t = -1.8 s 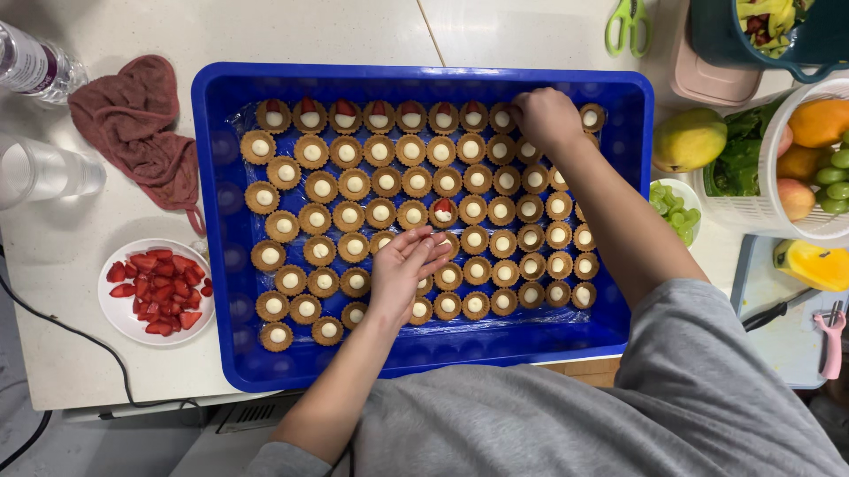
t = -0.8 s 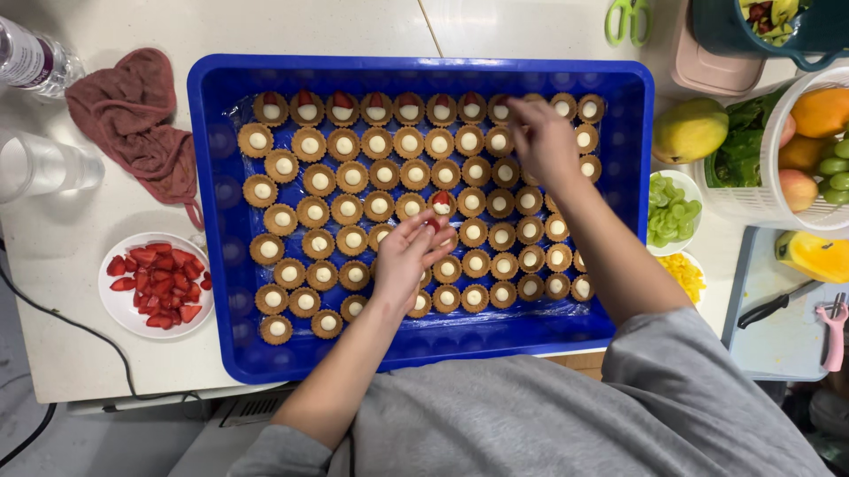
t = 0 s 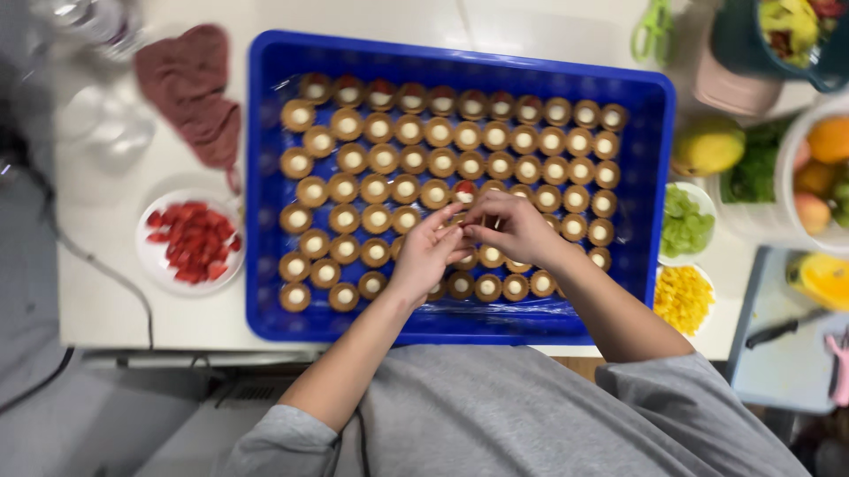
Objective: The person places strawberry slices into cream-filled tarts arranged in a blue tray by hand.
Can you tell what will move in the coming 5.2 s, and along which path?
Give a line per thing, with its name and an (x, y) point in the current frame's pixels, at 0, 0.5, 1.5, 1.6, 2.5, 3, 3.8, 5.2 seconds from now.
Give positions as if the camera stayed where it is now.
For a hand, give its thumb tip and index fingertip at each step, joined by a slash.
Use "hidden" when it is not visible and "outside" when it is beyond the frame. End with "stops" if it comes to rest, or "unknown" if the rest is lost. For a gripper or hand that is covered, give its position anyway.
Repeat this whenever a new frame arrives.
blue plastic tray of tarts: (455, 192) (455, 192) (455, 192) (455, 192) (455, 192) (455, 192) (455, 192) (473, 196)
red strawberry slice: hidden hidden hidden hidden hidden (496, 259) (568, 100) (564, 106)
handful of strawberry slices: hidden hidden (156, 217) (178, 221) (411, 259) (469, 253) (448, 240) (470, 294)
left hand: (458, 230)/(461, 204) (198, 265)/(191, 255) (161, 205)/(168, 201) (154, 203)/(164, 202) (418, 259)/(435, 255) (482, 255)/(491, 249) (463, 236)/(467, 232) (482, 295)/(488, 290)
right hand: (468, 233)/(466, 225) (275, 237)/(279, 226) (316, 248)/(313, 237) (318, 248)/(314, 237) (420, 283)/(423, 261) (501, 261)/(498, 249) (573, 98)/(571, 92) (646, 283)/(666, 272)

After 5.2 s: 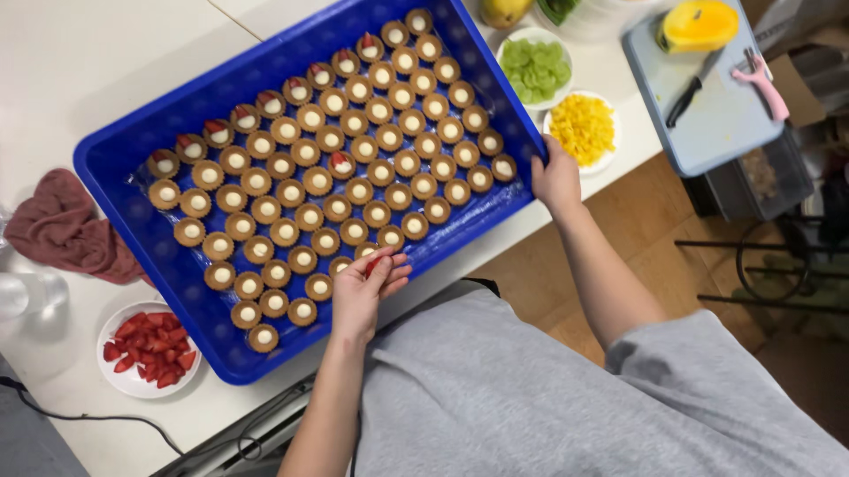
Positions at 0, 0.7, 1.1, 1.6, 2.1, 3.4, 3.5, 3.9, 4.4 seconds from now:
blue plastic tray of tarts: (322, 179) (342, 175) (293, 203) stops
white plate of sliced strawberries: (149, 348) (149, 348) (149, 348) (149, 348) (149, 362) (128, 382) stops
red strawberry slice: hidden hidden hidden hidden hidden (349, 249) (344, 244) (398, 98) (400, 46)
handful of strawberry slices: (375, 265) (315, 307) (264, 337) (174, 455) (165, 434) (353, 263) (346, 261) (318, 268) (318, 273)
left hand: (384, 259)/(393, 251) (321, 299)/(333, 287) (238, 323)/(259, 308) (147, 457)/(156, 430) (135, 439)/(147, 410) (344, 257)/(340, 232) (340, 250)/(336, 225) (313, 246)/(315, 227) (312, 248)/(318, 233)
right hand: (531, 157)/(541, 137) (539, 155)/(545, 140) (397, 186)/(403, 159) (182, 384)/(148, 384) (198, 377)/(170, 372) (353, 266)/(338, 248) (350, 259)/(338, 244) (404, 105)/(393, 98) (401, 44)/(395, 35)

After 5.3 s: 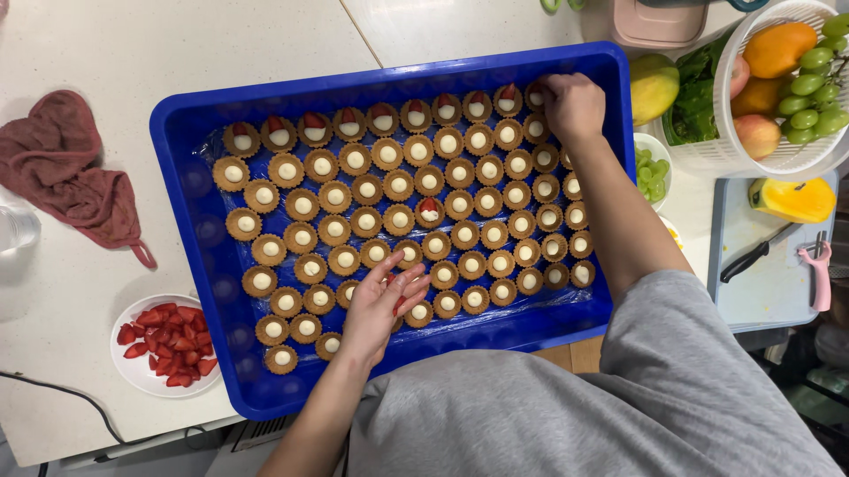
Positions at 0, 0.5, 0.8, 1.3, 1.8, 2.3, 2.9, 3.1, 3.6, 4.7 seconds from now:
red strawberry slice: hidden (430, 240) (440, 253) (522, 183) (573, 90) (563, 84) (560, 84) (561, 83) (542, 83) (542, 83)
handful of strawberry slices: (398, 298) (428, 263) (436, 270) (438, 274) (428, 284) (421, 287) (418, 289) (417, 288) (424, 275) (300, 304)
left hand: (402, 273)/(402, 253) (395, 220)/(430, 208) (410, 226)/(435, 214) (417, 227)/(448, 221) (405, 240)/(442, 237) (397, 244)/(435, 241) (392, 246)/(430, 242) (392, 245)/(430, 241) (373, 240)/(426, 222) (279, 292)/(303, 268)
right hand: (546, 89)/(540, 83) (461, 244)/(452, 220) (447, 264)/(438, 244) (505, 191)/(505, 185) (573, 95)/(571, 85) (576, 88)/(570, 83) (572, 90)/(566, 85) (572, 88)/(566, 84) (492, 236)/(489, 222) (307, 299)/(308, 291)

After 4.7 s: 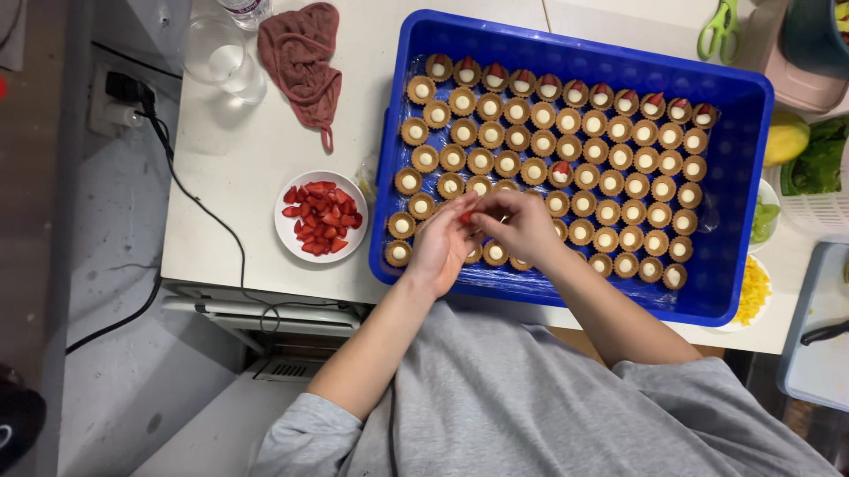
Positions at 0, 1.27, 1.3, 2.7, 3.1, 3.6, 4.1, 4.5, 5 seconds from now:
red strawberry slice: (470, 217) (433, 74) (432, 73) (431, 75) (418, 81) stops
red strawberry slice: hidden (426, 200) (426, 199) (427, 199) (422, 192) (435, 188) (478, 159) (484, 108) (474, 97)
left hand: (455, 204)/(476, 193) (428, 209)/(435, 202) (427, 208)/(435, 202) (429, 208)/(436, 202) (422, 200)/(431, 191) (436, 199)/(443, 191) (425, 200)/(444, 212) (417, 208)/(442, 216) (421, 212)/(444, 216)
right hand: (476, 217)/(476, 212) (440, 78)/(435, 70) (439, 79)/(434, 71) (442, 81)/(433, 78) (437, 70)/(434, 68) (442, 194)/(436, 189) (482, 157)/(477, 159) (489, 100)/(483, 103) (480, 100)/(479, 91)

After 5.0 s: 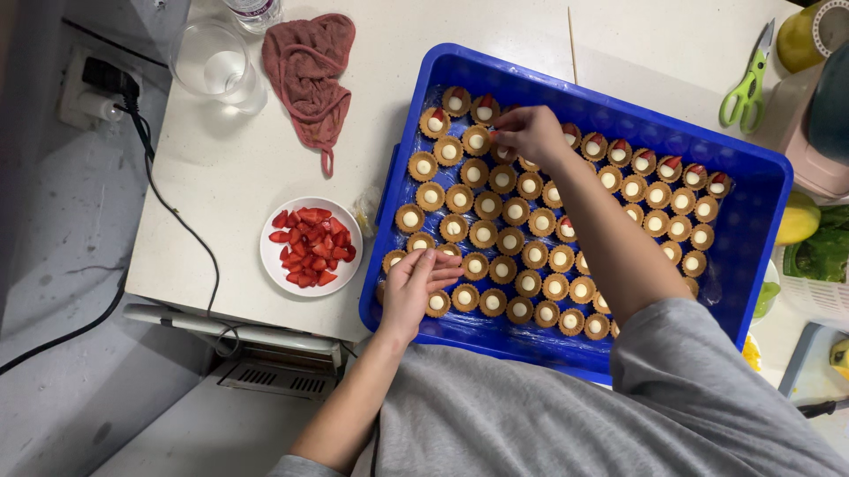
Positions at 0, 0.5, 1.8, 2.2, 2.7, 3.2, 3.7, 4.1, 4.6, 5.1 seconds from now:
red strawberry slice: hidden hidden hidden hidden hidden hidden hidden (469, 257) (489, 229) (514, 136)
handful of strawberry slices: hidden hidden hidden (312, 226) (338, 244) (420, 267) (451, 264) (453, 263) (455, 262) (438, 263)
left hand: (428, 251)/(450, 257) (428, 248)/(449, 254) (329, 231)/(315, 211) (315, 218)/(314, 208) (326, 234)/(333, 225) (423, 268)/(427, 244) (463, 267)/(468, 236) (466, 264)/(474, 238) (462, 258)/(470, 238) (445, 259)/(452, 240)
right hand: (497, 137)/(497, 127) (489, 130)/(485, 120) (481, 258)/(482, 260) (468, 282)/(469, 282) (420, 275)/(423, 272) (432, 275)/(424, 246) (472, 272)/(469, 258) (475, 264)/(474, 255) (496, 227)/(494, 229) (516, 136)/(511, 129)

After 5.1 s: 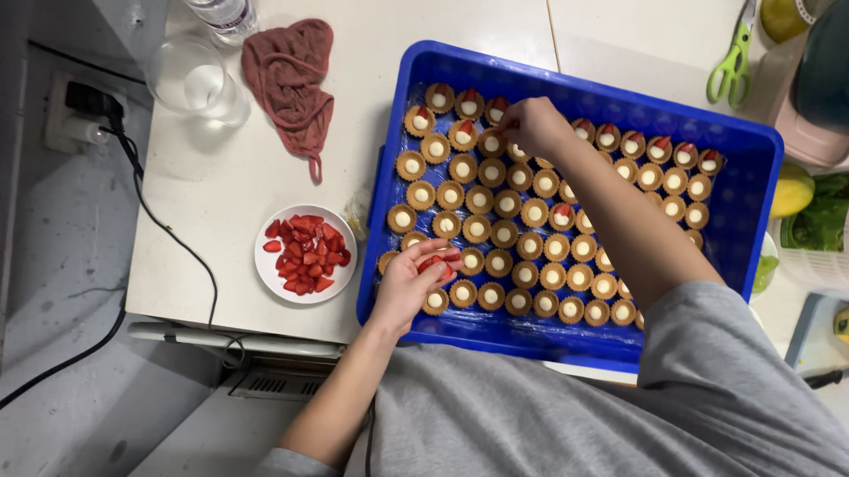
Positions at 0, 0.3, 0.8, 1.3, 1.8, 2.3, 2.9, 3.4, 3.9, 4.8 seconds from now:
red strawberry slice: hidden hidden hidden hidden (519, 276) (561, 210) (536, 267) (548, 210) (527, 132) (517, 136)
handful of strawberry slices: (435, 265) (437, 263) (438, 259) (465, 284) (488, 295) (472, 294) (503, 289) (480, 288) (458, 279) (464, 272)
left hand: (441, 261)/(447, 241) (441, 259)/(447, 240) (442, 254)/(447, 235) (477, 283)/(484, 263) (497, 291)/(501, 273) (479, 288)/(479, 268) (511, 284)/(515, 264) (489, 282)/(491, 263) (466, 273)/(468, 255) (467, 265)/(470, 250)
right hand: (506, 132)/(500, 126) (501, 133)/(497, 122) (504, 125)/(500, 116) (485, 283)/(478, 263) (527, 277)/(521, 271) (570, 203)/(560, 203) (548, 265)/(544, 259) (549, 208)/(541, 199) (532, 138)/(526, 130) (523, 128)/(522, 114)

